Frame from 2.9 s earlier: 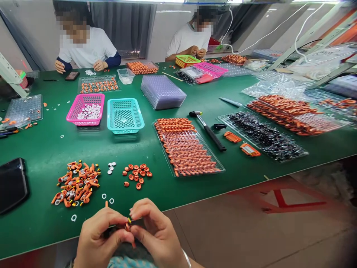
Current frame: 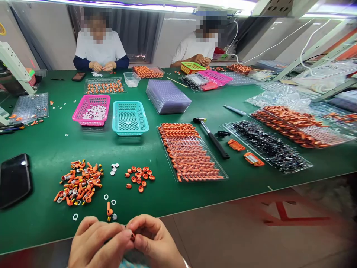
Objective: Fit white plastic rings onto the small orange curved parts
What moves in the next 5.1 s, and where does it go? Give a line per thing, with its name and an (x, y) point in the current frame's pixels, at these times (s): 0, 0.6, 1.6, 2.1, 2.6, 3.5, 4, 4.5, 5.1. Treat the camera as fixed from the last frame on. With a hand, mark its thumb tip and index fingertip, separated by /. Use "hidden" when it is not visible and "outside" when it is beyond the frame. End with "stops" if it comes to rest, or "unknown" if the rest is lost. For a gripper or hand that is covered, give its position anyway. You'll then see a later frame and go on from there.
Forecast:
orange curved earbud part: (132, 237) (132, 235) (132, 235) (132, 236) (132, 238) (134, 250) (127, 227) (124, 232) (125, 224)
right hand: (134, 244)/(131, 230) (135, 241)/(133, 231) (131, 243)/(130, 228) (131, 244)/(132, 231) (132, 245)/(134, 234) (133, 256)/(130, 252) (131, 232)/(130, 228) (120, 246)/(124, 226) (126, 232)/(123, 227)

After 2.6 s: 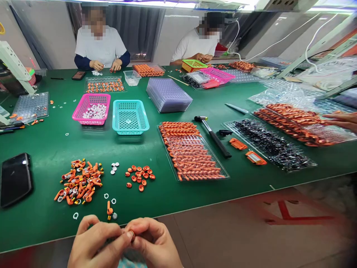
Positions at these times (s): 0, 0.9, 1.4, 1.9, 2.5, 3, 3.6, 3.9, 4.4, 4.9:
orange curved earbud part: (132, 237) (134, 249) (127, 227) (124, 231) (125, 223) (128, 221) (136, 228) (134, 228) (133, 226) (135, 228)
left hand: (115, 238)/(129, 237) (132, 242)/(128, 246) (125, 229)/(130, 223) (120, 221)/(120, 221) (123, 228)/(131, 225) (122, 228)/(128, 226) (127, 235)/(134, 236) (124, 233)/(131, 232) (124, 234)/(130, 234) (129, 230)/(134, 232)
right hand: (132, 245)/(134, 234) (133, 255)/(130, 251) (131, 231)/(130, 227) (120, 245)/(124, 225) (126, 232)/(123, 227) (128, 228)/(129, 225) (125, 236)/(132, 222) (130, 233)/(136, 227) (129, 228)/(135, 229) (128, 231)/(133, 231)

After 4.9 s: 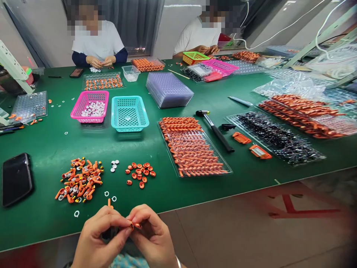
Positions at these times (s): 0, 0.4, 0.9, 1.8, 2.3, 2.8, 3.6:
orange curved earbud part: (135, 226) (132, 230) (128, 234) (128, 226) (128, 225) (127, 226) (126, 231)
left hand: (129, 227)/(133, 230) (129, 225)/(128, 223) (125, 227)/(133, 228) (120, 226)/(128, 224) (120, 227)/(128, 222) (128, 229)/(124, 232) (128, 233)/(120, 257)
right hand: (128, 229)/(133, 229) (128, 230)/(130, 229) (133, 226)/(131, 227) (130, 231)/(128, 229) (128, 231)/(128, 227) (130, 233)/(129, 229) (131, 236)/(128, 235)

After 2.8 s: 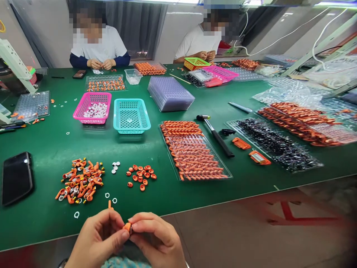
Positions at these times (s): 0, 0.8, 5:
orange curved earbud part: (128, 228) (128, 233) (201, 132)
left hand: (130, 231)/(125, 234) (129, 235)/(121, 259) unknown
right hand: (131, 235)/(131, 231) (133, 238)/(130, 237) (197, 132)/(199, 128)

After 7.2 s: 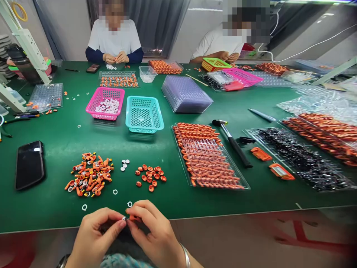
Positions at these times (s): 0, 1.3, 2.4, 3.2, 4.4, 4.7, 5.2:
orange curved earbud part: (133, 218) (134, 258) (157, 218) (150, 212) (144, 221) (145, 222) (143, 224)
small white plastic disc: (123, 169) (123, 169) (123, 169) (130, 194) (134, 221) stops
left hand: (124, 221)/(125, 226) outside (113, 193)/(121, 193) (128, 193)/(128, 192) (129, 229)/(131, 237) (127, 230)/(130, 241) (128, 228)/(121, 221)
right hand: (133, 220)/(126, 217) (140, 265)/(134, 265) (153, 215)/(152, 219) (145, 208)/(146, 216) (134, 221)/(137, 222) (132, 222)/(136, 228) (135, 224)/(135, 228)

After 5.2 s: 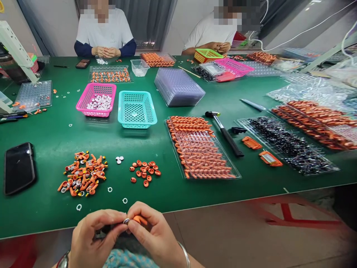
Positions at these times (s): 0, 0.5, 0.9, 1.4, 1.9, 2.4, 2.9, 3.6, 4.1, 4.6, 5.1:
orange curved earbud part: (138, 220) (141, 225) (145, 213) (161, 198) (149, 212) (147, 218) (147, 221) (146, 224) (139, 215) (137, 219) (133, 224)
small white plastic disc: (127, 221) (128, 224) (134, 214) (152, 197) (139, 209) (135, 213) hidden hidden hidden hidden hidden
round orange cap: (133, 180) (133, 180) (133, 180) (136, 178) (133, 209) (131, 216) (134, 219) (130, 216) (127, 214) (129, 219) (132, 224)
left hand: (121, 227)/(113, 221) (125, 224)/(110, 215) (131, 215)/(120, 210) (134, 181)/(142, 182) (135, 205)/(136, 204) (133, 220)/(135, 214) (131, 224)/(136, 221) (127, 226)/(137, 225) (127, 217)/(125, 213) (130, 221)/(130, 216) (132, 229)/(132, 220)
right hand: (127, 222)/(128, 226) (132, 226)/(133, 232) (138, 214)/(138, 218) (154, 195)/(154, 202) (143, 209)/(143, 216) (141, 214)/(141, 222) (137, 218)/(140, 225) (133, 222)/(136, 224) (135, 218)/(132, 215) (132, 220)/(132, 218) (135, 226)/(134, 220)

